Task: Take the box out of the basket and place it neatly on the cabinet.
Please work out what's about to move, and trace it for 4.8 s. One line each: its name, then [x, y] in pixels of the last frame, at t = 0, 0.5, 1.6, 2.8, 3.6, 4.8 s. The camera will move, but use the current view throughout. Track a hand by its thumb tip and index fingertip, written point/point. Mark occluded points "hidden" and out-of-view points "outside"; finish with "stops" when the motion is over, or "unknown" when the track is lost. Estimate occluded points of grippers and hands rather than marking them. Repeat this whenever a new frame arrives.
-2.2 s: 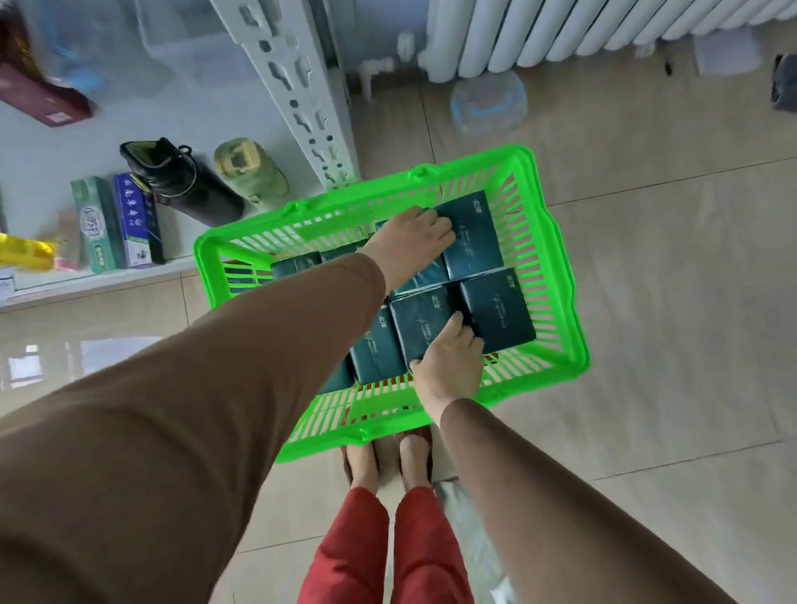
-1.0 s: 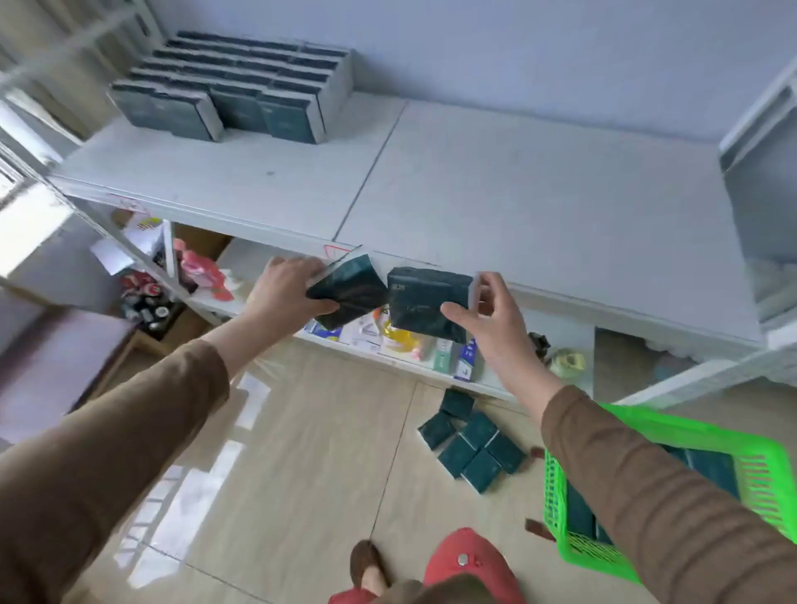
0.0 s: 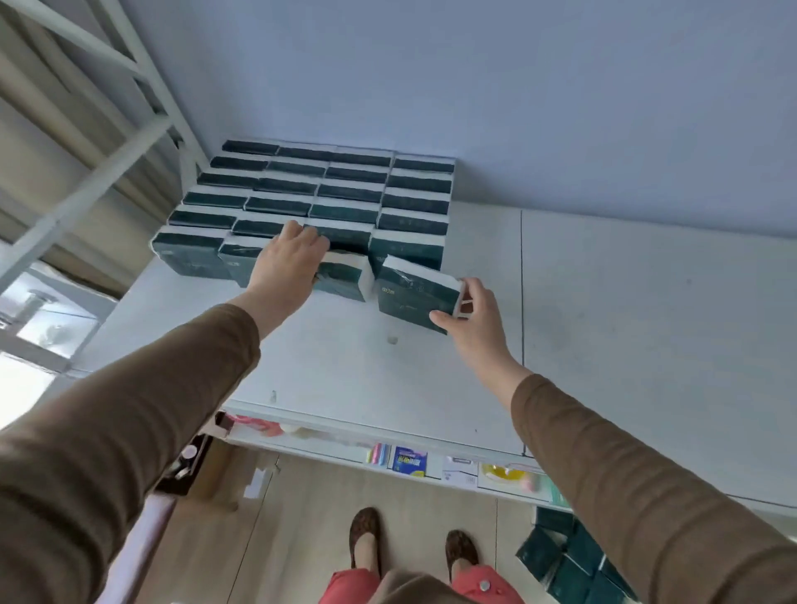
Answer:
dark green box: [418, 294] [397, 279] hidden hidden hidden [412, 288]
dark green box: outside outside outside outside outside [518, 190]
dark green box: outside outside outside outside outside [608, 200]
left hand: [311, 279]/[317, 253] [313, 276]/[319, 247] outside outside outside [485, 198]/[493, 170]
right hand: [430, 311]/[450, 294] [408, 291]/[433, 283] outside outside outside [606, 228]/[632, 219]

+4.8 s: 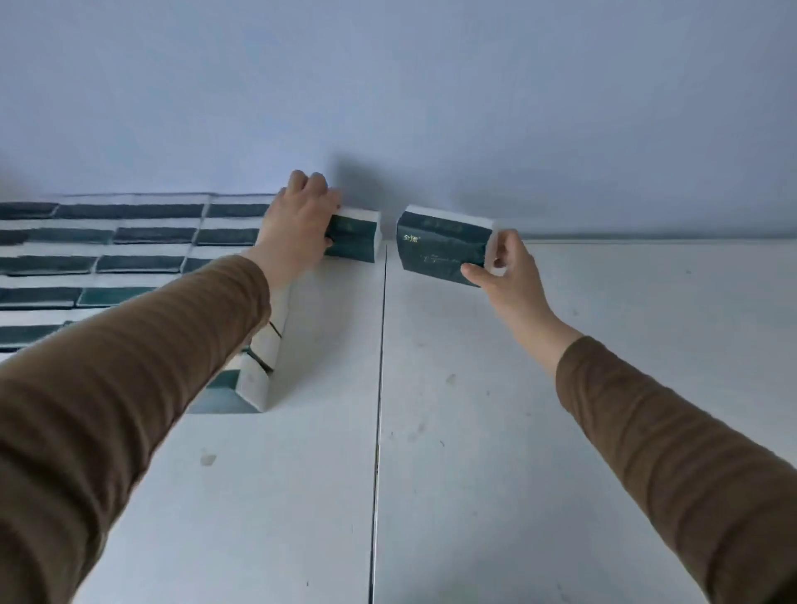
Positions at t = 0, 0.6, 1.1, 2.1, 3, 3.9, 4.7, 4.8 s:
dark green box: [349, 235] [337, 223] [328, 214] stops
dark green box: [445, 245] [404, 222] [404, 212] stops
dark green box: outside outside outside outside outside outside [337, 250] [338, 248]
dark green box: outside outside outside outside outside outside [418, 257] [410, 249]
left hand: [325, 242]/[327, 207] [319, 241]/[312, 207] [451, 485]/[447, 444] outside outside outside [306, 255]/[312, 225] [307, 253]/[309, 222]
right hand: [464, 268]/[490, 257] [422, 247]/[446, 223] [578, 529]/[591, 472] outside outside outside [436, 266]/[457, 259] [428, 260]/[446, 253]

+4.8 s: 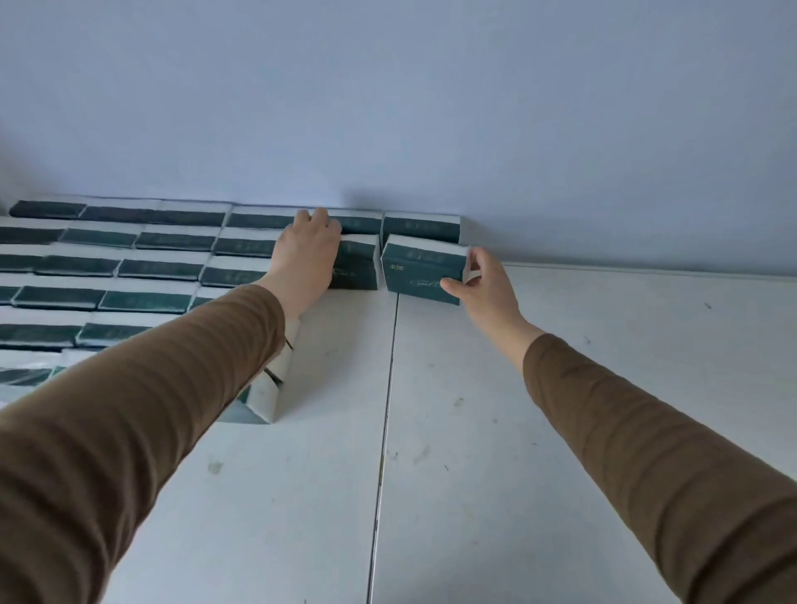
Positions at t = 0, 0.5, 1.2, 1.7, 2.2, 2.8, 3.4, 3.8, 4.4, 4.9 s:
dark green box: [352, 263] [350, 265] [338, 253] stops
dark green box: outside outside outside outside outside outside outside [383, 554] [349, 291] [346, 289]
dark green box: outside outside outside outside outside outside outside outside [447, 325] [414, 294]
left hand: [322, 267]/[326, 237] [333, 295]/[338, 260] outside outside outside outside outside outside/[344, 573] [323, 308]/[327, 271] [331, 303]/[324, 269]
right hand: [441, 281]/[460, 275] [443, 313]/[459, 294] outside outside outside outside outside outside [465, 348]/[489, 335] [429, 310]/[455, 299]

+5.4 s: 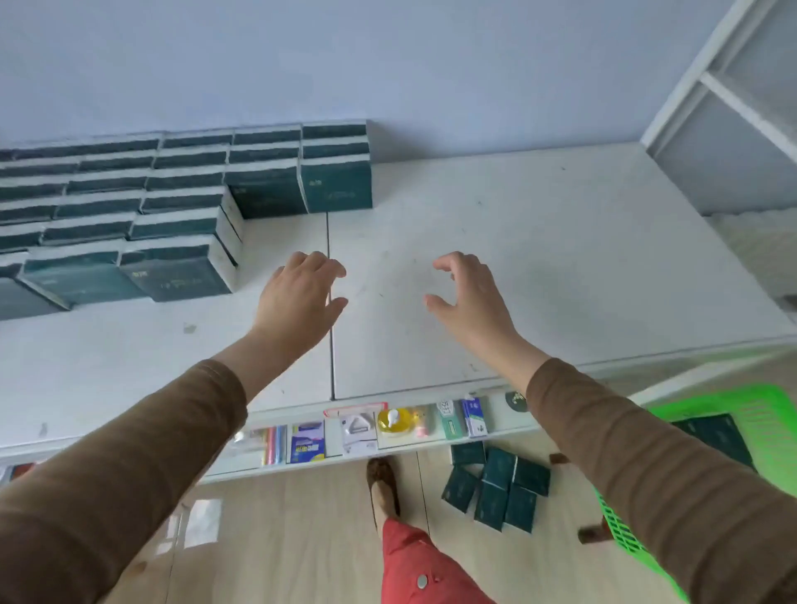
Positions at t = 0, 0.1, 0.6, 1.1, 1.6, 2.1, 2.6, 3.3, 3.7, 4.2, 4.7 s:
dark green box: [688, 448] [688, 448] [688, 448] [688, 448] [693, 451] [686, 469] [637, 454] [308, 280] [283, 214] [277, 210] [270, 209]
dark green box: [716, 500] [716, 500] [716, 500] [716, 500] [707, 492] [724, 505] [744, 448] [433, 287] [369, 215] [342, 206] [340, 202]
left hand: [344, 298]/[340, 273] [383, 350]/[381, 324] [624, 543]/[618, 505] [753, 517]/[748, 487] [699, 452]/[712, 445] [693, 483]/[683, 452] [655, 490]/[633, 454] [290, 298]/[273, 259] [265, 220]/[260, 188] [262, 215]/[249, 188] [353, 310]/[348, 279]
right hand: [431, 297]/[438, 269] [470, 354]/[476, 322] [720, 584]/[723, 545] outside [729, 513]/[735, 498] [740, 523]/[752, 510] [783, 502]/outside [444, 315]/[469, 276] [379, 230]/[398, 201] [352, 211]/[374, 195] [432, 309]/[440, 286]

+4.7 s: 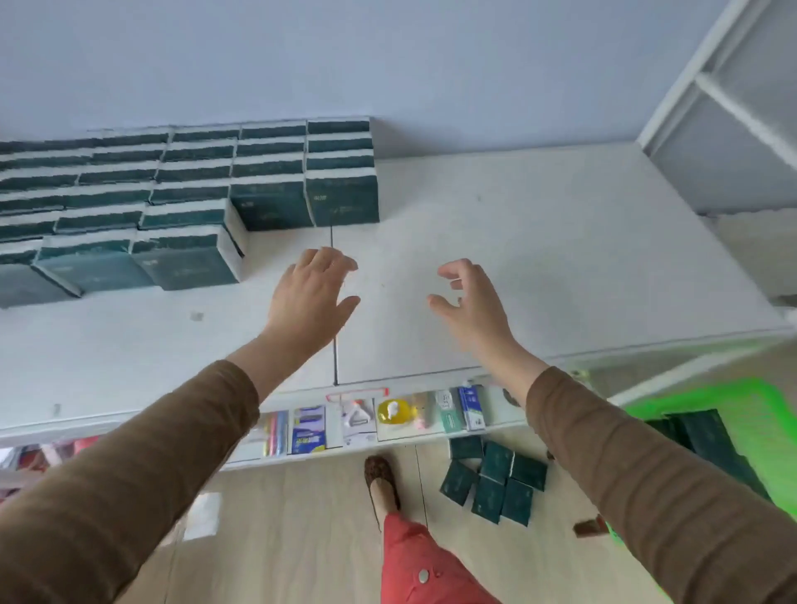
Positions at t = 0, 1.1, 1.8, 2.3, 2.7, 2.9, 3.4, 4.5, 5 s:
dark green box: [720, 438] [720, 438] [696, 460] [682, 426] [482, 418] [376, 380] [299, 231] [274, 219] [274, 219]
dark green box: hidden [764, 485] [696, 489] [730, 450] [584, 406] [478, 361] [381, 233] [344, 214] [344, 214]
left hand: [355, 298]/[351, 269] [751, 477]/[753, 455] [688, 443]/[694, 436] [693, 448]/[680, 413] [484, 450]/[469, 416] [359, 404]/[348, 375] [276, 236]/[274, 205] [380, 342]/[375, 312] [649, 521]/[646, 489]
right hand: [431, 299]/[440, 276] outside [740, 504]/[751, 490] [796, 485]/[791, 445] [652, 438]/[660, 398] [525, 388]/[536, 349] [400, 248]/[418, 233] [474, 355]/[475, 331] [732, 562]/[731, 530]

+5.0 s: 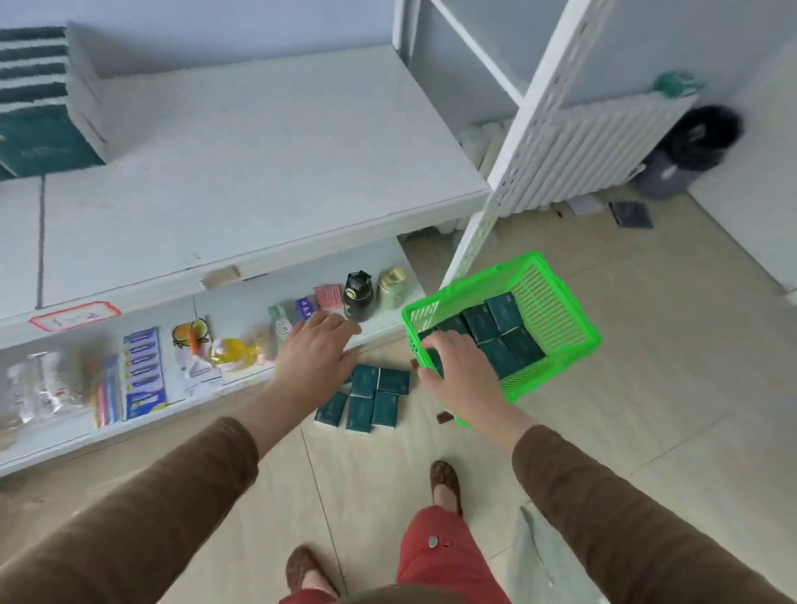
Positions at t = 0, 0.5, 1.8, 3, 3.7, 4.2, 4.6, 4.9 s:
dark green box: hidden [464, 329] [453, 317] [6, 195] [3, 199] outside outside hidden
dark green box: [456, 384] [456, 384] [502, 331] [46, 154] [30, 150] [33, 160] [33, 160] hidden
left hand: [355, 353]/[357, 331] [456, 344]/[458, 329] [463, 325]/[448, 305] outside outside [109, 270]/[100, 243] [342, 356]/[341, 334] [454, 351]/[453, 331]
right hand: [422, 368]/[426, 346] [494, 363]/[494, 349] [500, 340]/[511, 329] [83, 174]/[87, 139] [61, 167]/[81, 135] [195, 259]/[197, 240] [416, 363]/[420, 347] [504, 366]/[511, 349]

